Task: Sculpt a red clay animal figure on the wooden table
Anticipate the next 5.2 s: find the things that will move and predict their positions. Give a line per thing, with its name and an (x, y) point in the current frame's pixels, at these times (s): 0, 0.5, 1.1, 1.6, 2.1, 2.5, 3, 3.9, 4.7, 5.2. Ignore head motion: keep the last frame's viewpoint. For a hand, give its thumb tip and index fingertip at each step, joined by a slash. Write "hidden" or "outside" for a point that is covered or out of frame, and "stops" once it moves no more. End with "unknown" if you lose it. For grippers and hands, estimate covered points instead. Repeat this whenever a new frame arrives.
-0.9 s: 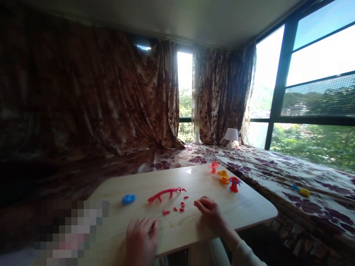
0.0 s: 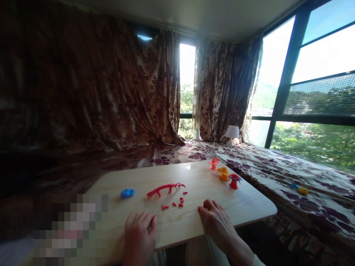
small red clay piece: (199, 210) (201, 217) (200, 214) (202, 219) (195, 210) (184, 193) (185, 190) (186, 186) (192, 188) (198, 188)
right hand: (205, 215)/(200, 218) (214, 224)/(199, 214) (218, 230)/(200, 214) (221, 225)/(202, 212) (197, 207)/(196, 211) (185, 193)/(185, 192) unknown

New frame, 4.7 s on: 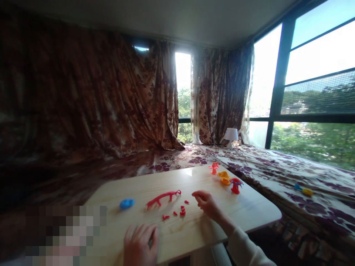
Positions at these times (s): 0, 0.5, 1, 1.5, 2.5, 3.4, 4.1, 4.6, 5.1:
small red clay piece: (193, 195) (199, 195) (200, 197) (200, 196) (199, 198) (198, 198) (197, 205) (198, 215) (199, 216)
right hand: (192, 194)/(192, 194) (199, 196)/(196, 196) (200, 197)/(199, 197) (199, 198)/(199, 200) (200, 197)/(198, 201) (199, 198)/(196, 199) (197, 208)/(195, 210) (201, 215)/(197, 224) (205, 216)/(199, 221)

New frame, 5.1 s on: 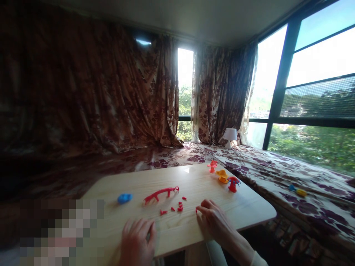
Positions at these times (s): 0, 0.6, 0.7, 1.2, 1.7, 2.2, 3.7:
small red clay piece: (196, 211) (197, 212) (198, 212) (198, 214) (199, 216) (198, 211) (174, 199)
left hand: (153, 224)/(155, 226) (153, 223)/(156, 226) (153, 224)/(155, 227) (153, 224)/(156, 226) (153, 224)/(156, 227) (153, 224)/(156, 226) (156, 192)/(159, 192)
right hand: (202, 211)/(196, 216) (204, 211)/(197, 214) (206, 212)/(196, 214) (203, 217)/(201, 223) (207, 221)/(199, 222) (208, 216)/(198, 214) (174, 195)/(174, 202)

